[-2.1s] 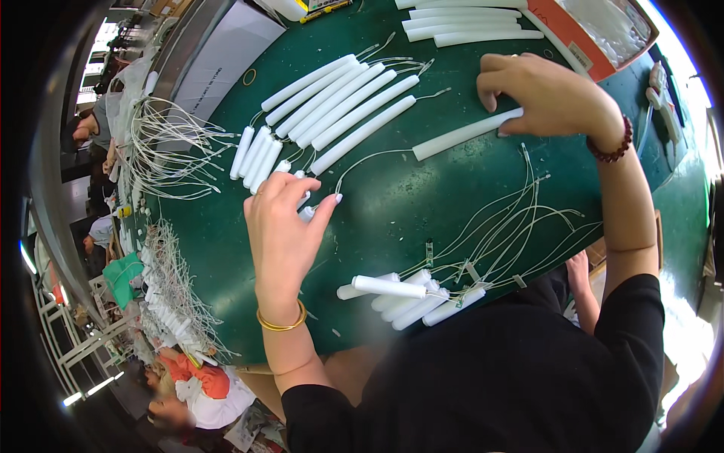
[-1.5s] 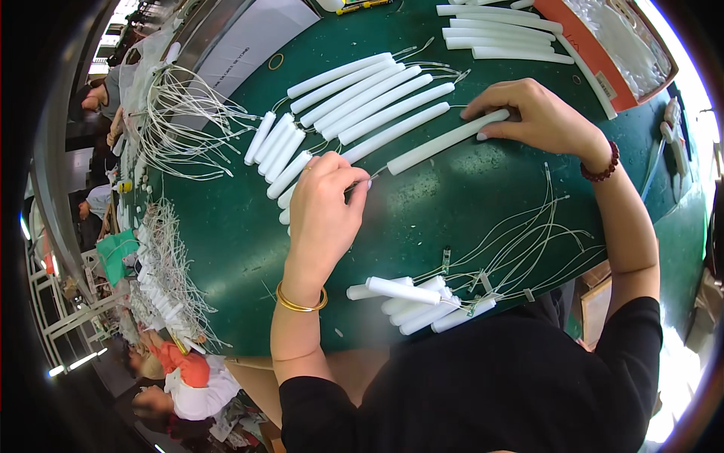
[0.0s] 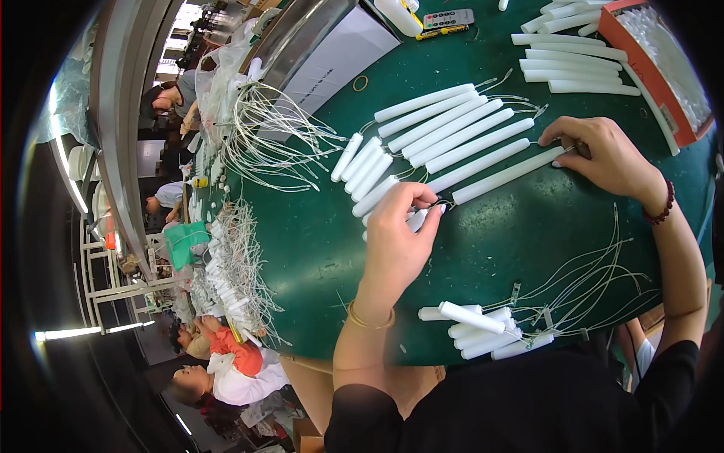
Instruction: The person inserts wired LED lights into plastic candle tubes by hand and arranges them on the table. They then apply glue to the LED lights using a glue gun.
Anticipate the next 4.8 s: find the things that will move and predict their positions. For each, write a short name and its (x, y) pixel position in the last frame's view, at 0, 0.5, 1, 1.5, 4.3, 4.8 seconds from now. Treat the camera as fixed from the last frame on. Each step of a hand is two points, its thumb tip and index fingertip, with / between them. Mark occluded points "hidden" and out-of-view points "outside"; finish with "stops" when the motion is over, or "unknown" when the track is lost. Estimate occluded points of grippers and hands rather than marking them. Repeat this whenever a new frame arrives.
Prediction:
long white candle tube: (509, 174) (493, 176) (479, 176) (469, 179) (456, 138) (456, 138)
short white tube with LED wires: (414, 221) (371, 235) (413, 223) (405, 224) (381, 191) (381, 191)
left hand: (438, 207)/(433, 195) (447, 205)/(443, 192) (438, 218)/(422, 198) (398, 240)/(372, 218) unknown
right hand: (561, 158)/(551, 143) (560, 154)/(553, 145) (552, 153)/(547, 135) (507, 167)/(509, 152) unknown

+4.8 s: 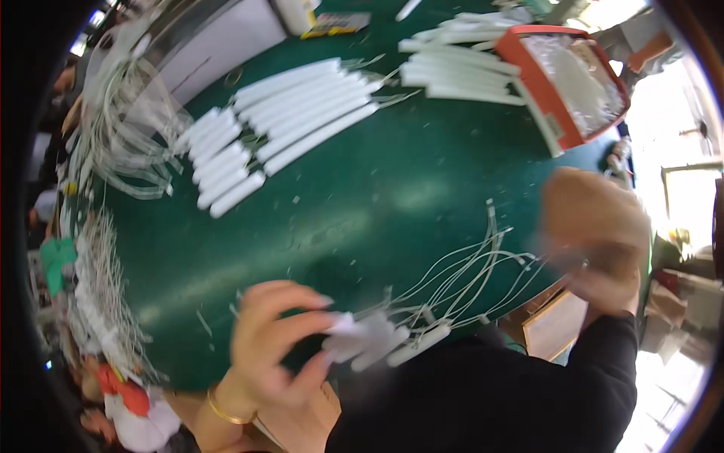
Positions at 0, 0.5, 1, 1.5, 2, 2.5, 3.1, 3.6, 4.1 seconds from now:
short white tube with LED wires: (345, 325) (378, 343) (250, 236) (238, 220) (243, 233) (233, 223) stops
long white candle tube: (475, 94) (475, 94) (475, 94) (475, 94) (475, 94) (475, 94) (475, 94) (442, 104) (438, 138)
left hand: (294, 351)/(287, 333) (363, 348)/(360, 321) (258, 247)/(248, 224) (356, 185)/(354, 175) (360, 198)/(353, 188) (343, 170)/(336, 170) (346, 176)/(353, 163) (330, 167)/(326, 168) (334, 167)/(327, 167)
right hand: (512, 257)/(501, 237) (473, 324)/(428, 263) (383, 192)/(377, 186) (384, 196)/(384, 167) (386, 196)/(385, 178) (387, 174)/(388, 154) (402, 145)/(377, 135) (446, 115)/(444, 99) (443, 150)/(436, 135)

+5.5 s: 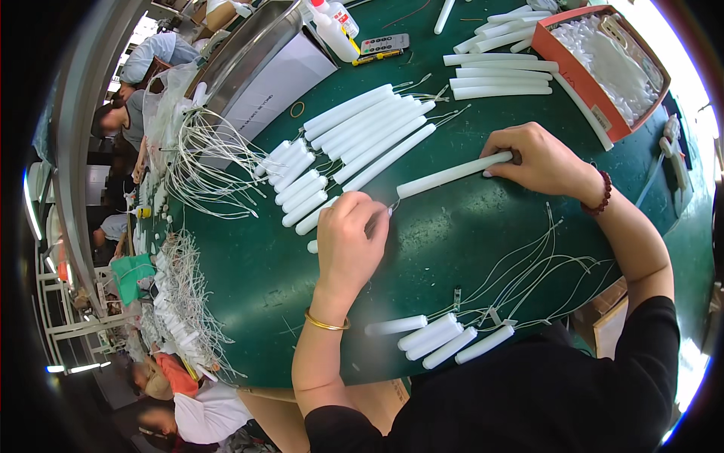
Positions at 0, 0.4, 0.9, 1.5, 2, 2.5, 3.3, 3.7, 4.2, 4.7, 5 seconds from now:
long white candle tube: (455, 173) (450, 175) (445, 172) (417, 171) (402, 159) stops
short white tube with LED wires: (396, 325) (396, 325) (396, 325) (396, 325) (415, 320) (420, 298) (365, 246) (342, 258) (342, 258) (326, 263) (318, 265)
long white candle tube: (502, 91) (502, 91) (502, 91) (502, 91) (502, 91) (502, 91) (502, 91) (511, 101) (531, 114) (469, 161) (455, 173)
left hand: (384, 214)/(381, 213) (387, 215)/(386, 203) (377, 207)/(379, 198) (386, 207)/(372, 187) (405, 313)/(412, 292) (401, 302)/(409, 289) (366, 250)/(363, 229) (437, 193)/(436, 164) (399, 209)/(393, 186) (394, 219)/(373, 204) (390, 213)/(381, 211)
right hand: (491, 173)/(487, 161) (487, 168)/(480, 154) (488, 163)/(478, 147) (484, 166)/(463, 144) (492, 282)/(485, 263) (479, 213)/(476, 202) (497, 113)/(490, 103) (530, 103)/(521, 86) (546, 107)/(531, 96) (509, 154)/(480, 137) (496, 166)/(478, 144)

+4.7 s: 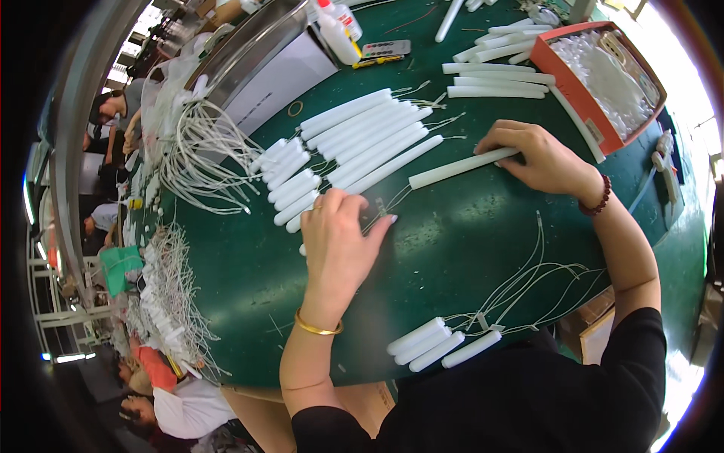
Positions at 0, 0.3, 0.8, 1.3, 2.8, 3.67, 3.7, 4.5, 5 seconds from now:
short white tube with LED wires: (318, 260) (310, 262) (311, 268) (314, 268) hidden hidden hidden (332, 245) (332, 245)
long white candle tube: (464, 166) (449, 177) (441, 172) (444, 171) (437, 170) (416, 163) stops
short white tube with LED wires: (415, 336) (415, 336) (415, 336) (415, 336) (415, 336) (415, 336) (415, 336) (415, 320) (347, 258)
left hand: (386, 221)/(366, 206) (382, 215)/(373, 213) (379, 218)/(377, 219) (379, 210)/(376, 206) (376, 212)/(373, 196) (380, 201)/(367, 188) (383, 205)/(369, 190) (408, 331)/(418, 302) (341, 270)/(342, 252)
right hand: (502, 162)/(475, 144) (489, 173)/(472, 151) (487, 167)/(471, 141) (486, 167)/(478, 151) (483, 166)/(472, 143) (502, 155)/(486, 139) (508, 164)/(493, 151) (528, 187)/(528, 179) (488, 155)/(488, 145)

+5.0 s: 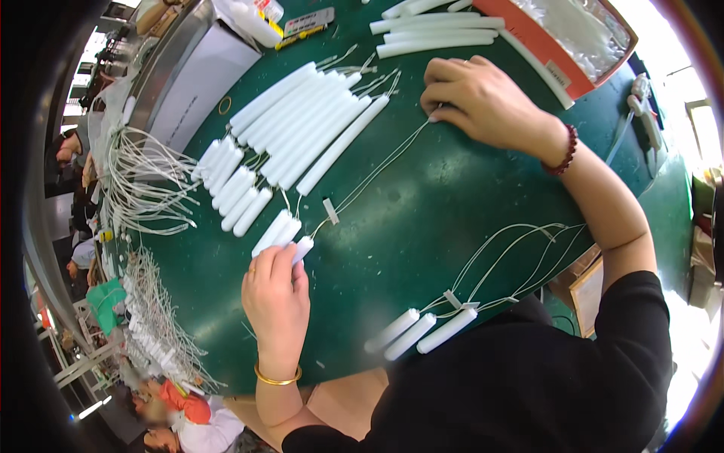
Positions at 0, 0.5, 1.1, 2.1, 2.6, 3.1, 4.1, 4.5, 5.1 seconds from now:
short white tube with LED wires: (296, 253) (283, 262) (291, 254) hidden hidden hidden hidden hidden hidden
long white candle tube: (434, 44) (420, 44) (458, 68) (430, 123) (425, 128) (406, 145) (389, 142) (382, 143) (389, 151)
left hand: (298, 263)/(294, 245) (390, 192)/(371, 166) (409, 152)/(403, 149) (372, 170)/(357, 145) (344, 223)/(324, 210) (333, 220)/(329, 209) (324, 203)/(328, 185) (322, 196)/(324, 184) (327, 196)/(329, 184)
right hand: (437, 114)/(436, 104) (451, 54)/(442, 38) (478, 54)/(459, 42) (462, 110)/(431, 100) (453, 117)/(439, 103) (443, 136)/(431, 120) (438, 123)/(421, 106) (440, 125)/(426, 111) (449, 120)/(433, 117)

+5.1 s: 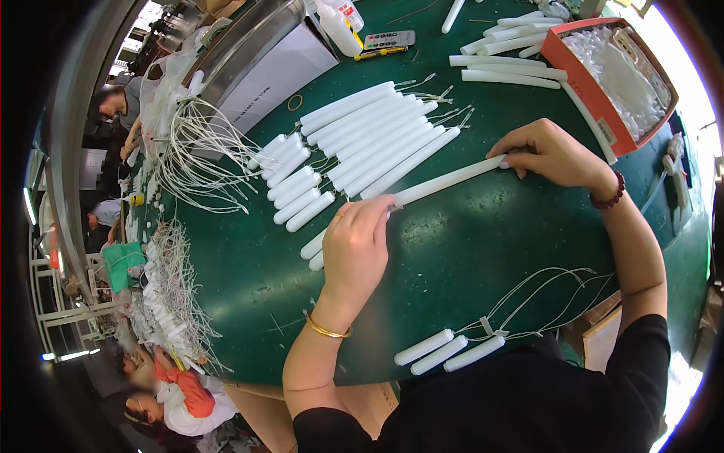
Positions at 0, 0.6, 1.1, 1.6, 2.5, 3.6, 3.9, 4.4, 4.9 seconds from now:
long white candle tube: (449, 180) (451, 174) (448, 176) (435, 173) stops
short white tube with LED wires: (424, 347) (424, 347) (424, 347) (424, 347) (382, 287) hidden hidden (388, 283) (379, 289)
long white candle tube: (510, 78) (510, 78) (510, 78) (510, 78) (510, 78) (494, 86) (507, 87) (501, 94) (509, 108)
short white tube with LED wires: (439, 354) (439, 354) (439, 354) (439, 354) (405, 294) (391, 303) stops
short white tube with LED wires: (474, 353) (474, 353) (474, 353) (474, 353) (427, 300) stops
left hand: (384, 212)/(389, 200) (384, 214)/(392, 207) (387, 215)/(384, 202) (416, 270)/(415, 247) (402, 286)/(397, 270) (511, 164)/(504, 160) (500, 158)/(496, 161) (483, 161)/(481, 156) (454, 183)/(454, 180)
right hand: (506, 160)/(492, 155) (504, 150)/(489, 141) (503, 149)/(487, 137) (500, 175)/(487, 153) (494, 208)/(499, 194) (521, 98)/(517, 77) (525, 93)/(521, 77) (496, 137)/(495, 134) (518, 117)/(510, 96)

